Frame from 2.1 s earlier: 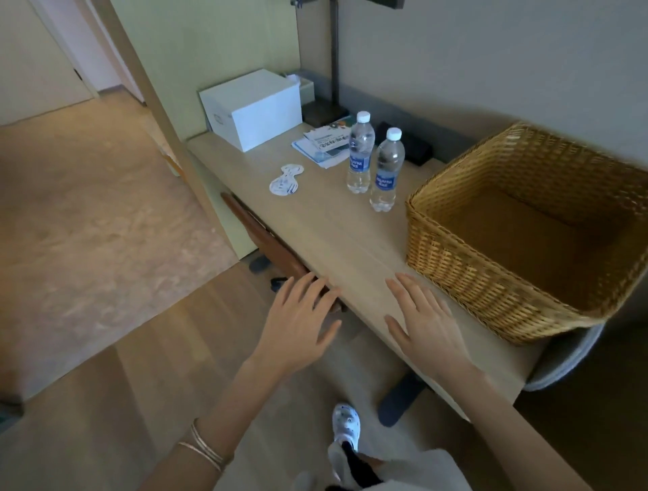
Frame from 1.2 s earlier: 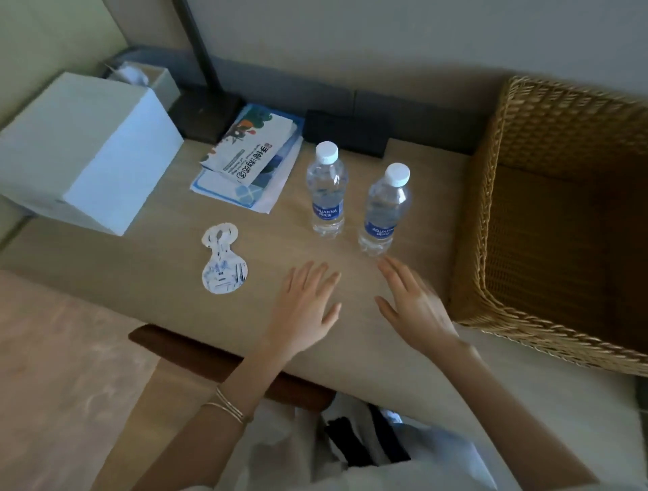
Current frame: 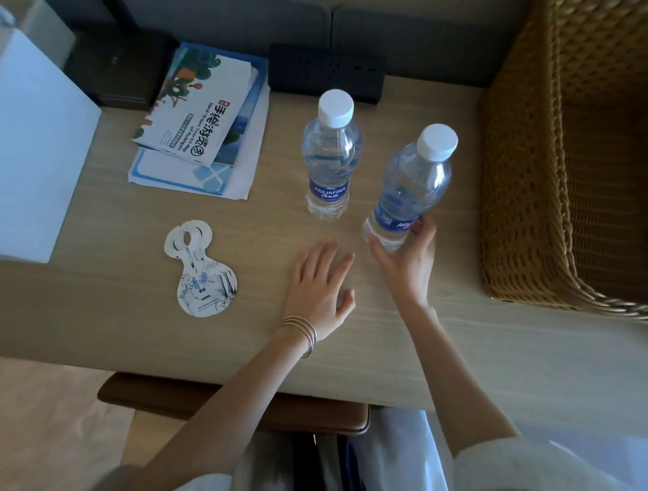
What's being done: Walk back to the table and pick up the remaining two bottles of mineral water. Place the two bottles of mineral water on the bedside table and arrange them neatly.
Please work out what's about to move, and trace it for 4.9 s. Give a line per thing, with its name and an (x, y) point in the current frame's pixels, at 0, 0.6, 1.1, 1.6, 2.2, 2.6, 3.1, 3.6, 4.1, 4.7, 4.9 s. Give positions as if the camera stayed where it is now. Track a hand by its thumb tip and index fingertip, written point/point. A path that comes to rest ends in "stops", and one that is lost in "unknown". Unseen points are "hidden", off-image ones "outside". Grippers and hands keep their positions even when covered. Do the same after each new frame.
clear water bottle with blue label: (407, 194) (389, 233) (384, 235) (390, 229) (396, 242) (410, 241) (413, 240) (422, 341) outside outside outside
clear water bottle with blue label: (331, 161) (331, 161) (331, 161) (329, 176) (291, 222) (304, 223) (305, 217) (333, 287) (445, 432) outside outside
left hand: (349, 290)/(347, 256) (339, 288)/(341, 259) (332, 237)/(301, 204) (347, 212)/(312, 196) (297, 271)/(268, 254) (307, 266)/(282, 212) (321, 237)/(288, 195) (344, 308)/(334, 251) (431, 436)/(442, 367) outside outside
right hand: (368, 236)/(412, 214) (393, 284)/(420, 252) (373, 241)/(405, 204) (377, 235)/(405, 200) (384, 248)/(411, 214) (393, 248)/(418, 217) (391, 252)/(415, 215) (397, 337)/(444, 314) outside outside outside

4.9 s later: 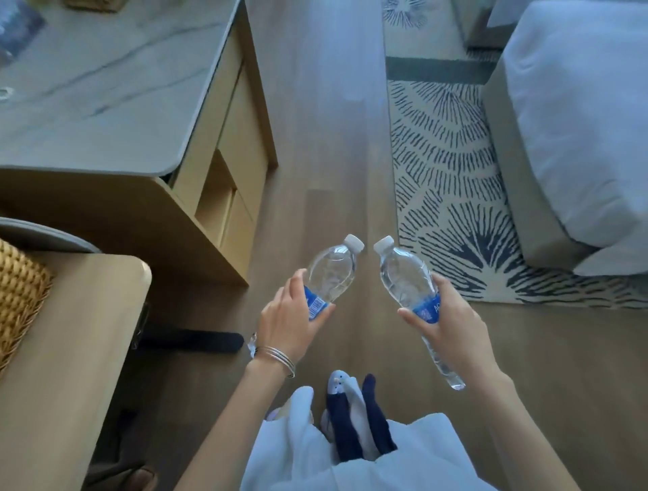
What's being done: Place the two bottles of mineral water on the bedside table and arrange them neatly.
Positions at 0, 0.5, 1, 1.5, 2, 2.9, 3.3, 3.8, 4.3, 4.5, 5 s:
clear water bottle with blue label: (421, 304) (467, 235) (487, 127) (501, 63) (502, 28) outside outside outside outside outside outside
clear water bottle with blue label: (313, 294) (373, 211) (408, 110) (428, 58) (439, 26) outside outside outside outside outside outside
left hand: (333, 299)/(301, 267) (390, 216)/(368, 190) (420, 113)/(401, 97) (439, 56)/(420, 45) (450, 24)/(431, 16) outside outside outside outside outside outside
right hand: (400, 312)/(428, 276) (449, 236)/(471, 216) (472, 123)/(497, 113) (489, 59)/(505, 54) (491, 26)/(504, 21) outside outside outside outside outside outside

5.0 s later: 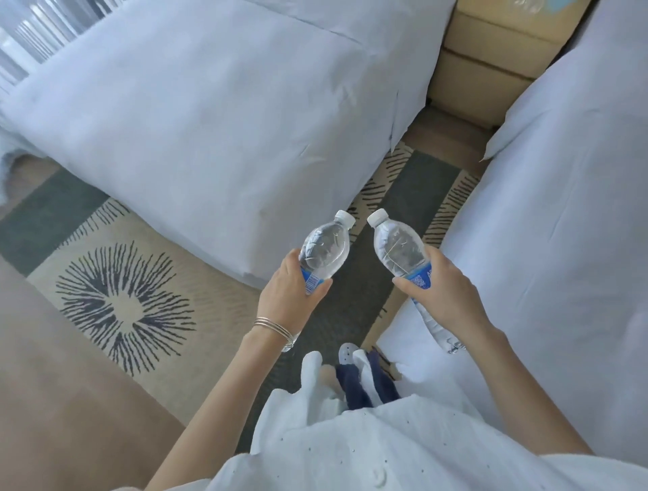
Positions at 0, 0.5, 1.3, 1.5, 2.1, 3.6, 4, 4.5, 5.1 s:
clear water bottle with blue label: (415, 273) (423, 172) (492, 52) (537, 9) outside outside outside stops
clear water bottle with blue label: (312, 273) (347, 157) (436, 37) (473, 3) outside outside outside stops
left hand: (329, 274)/(302, 245) (361, 160)/(346, 138) (445, 40)/(436, 22) (484, 4)/outside outside outside outside outside (510, 11)/outside
right hand: (393, 278)/(417, 246) (405, 172)/(431, 157) (476, 50)/(500, 46) (521, 6)/outside outside outside outside (539, 2)/outside (519, 22)/(524, 11)

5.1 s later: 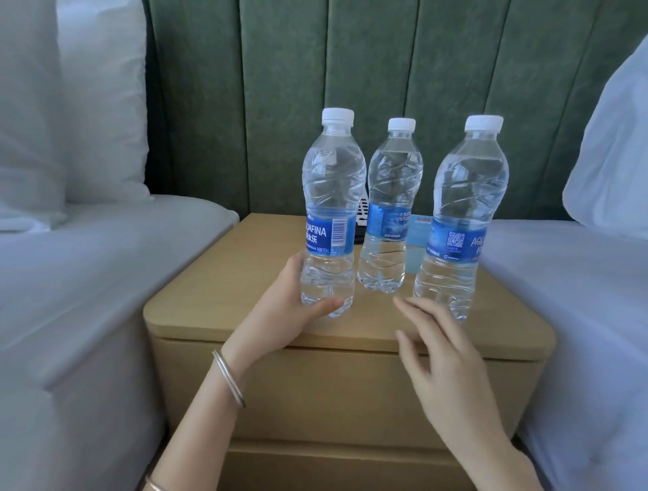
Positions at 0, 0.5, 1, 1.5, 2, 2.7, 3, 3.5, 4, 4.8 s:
clear water bottle with blue label: (331, 216) (284, 209) (273, 203) (274, 199) (235, 195) stops
clear water bottle with blue label: (335, 196) (335, 196) (335, 196) (335, 196) (328, 201) (295, 195) (289, 192) stops
left hand: (342, 298)/(321, 251) (302, 285)/(272, 249) (293, 273)/(251, 244) (283, 266)/(258, 236) (248, 256)/(226, 228) (249, 248)/(225, 226) (254, 254)/(219, 227) (249, 254)/(224, 232) (249, 265)/(220, 250) (258, 273)/(257, 247)
right hand: (399, 328)/(394, 294) (326, 301)/(308, 278) (318, 319)/(305, 284) (312, 323)/(309, 277) (325, 258)/(345, 212) (279, 248)/(305, 217) (273, 258)/(299, 216) (273, 257)/(301, 227) (275, 258)/(302, 228) (281, 258)/(300, 229)

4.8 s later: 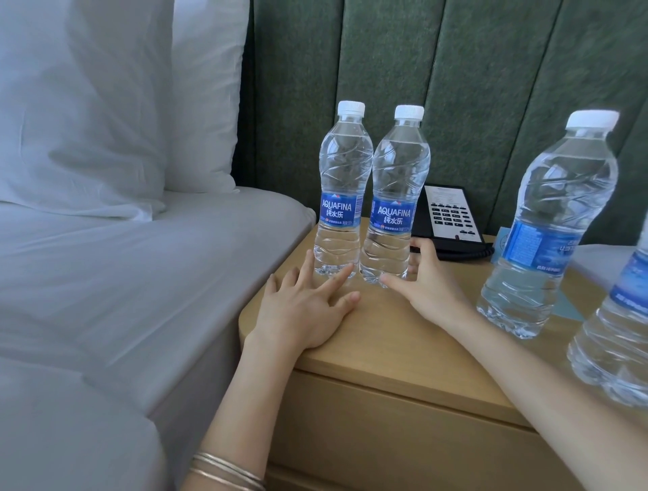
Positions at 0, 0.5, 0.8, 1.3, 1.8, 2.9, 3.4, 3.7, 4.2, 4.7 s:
clear water bottle with blue label: (547, 228) (547, 228) (547, 228) (547, 228) (547, 228) (453, 210) (462, 210) (456, 207) stops
left hand: (357, 291)/(354, 259) (355, 293)/(351, 260) (360, 306)/(349, 280) (486, 355)/(456, 312) (486, 355)/(459, 309) (442, 343)/(420, 296) stops
right hand: (379, 274)/(402, 241) (375, 274)/(402, 241) (416, 301)/(417, 260) (513, 332)/(547, 261) (515, 313)/(530, 257) (432, 264)/(473, 213) (425, 282)/(456, 239) (421, 293)/(454, 241) (416, 286)/(451, 238) (423, 288)/(460, 238)

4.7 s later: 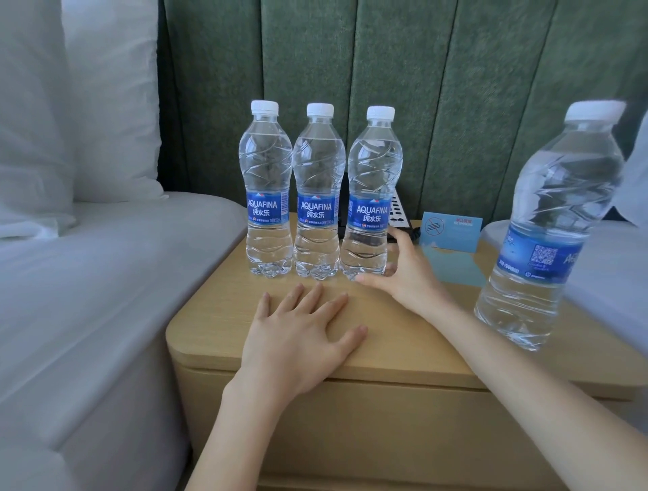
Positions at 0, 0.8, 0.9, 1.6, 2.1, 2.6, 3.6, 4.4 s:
clear water bottle with blue label: (548, 231) (521, 227) (500, 225) (478, 224) (473, 224) (470, 225) (426, 201) (417, 197)
left hand: (363, 322)/(349, 284) (423, 363)/(395, 337) (423, 364)/(396, 336) (410, 376)/(390, 340) (409, 376)/(391, 340) (410, 377)/(390, 340) (411, 375)/(394, 341) (412, 376)/(395, 342)
right hand: (353, 276)/(384, 225) (481, 317)/(540, 264) (471, 312)/(513, 257) (457, 324)/(473, 262) (459, 333)/(465, 262) (471, 335)/(475, 266) (409, 273)/(432, 238) (399, 265)/(421, 223)

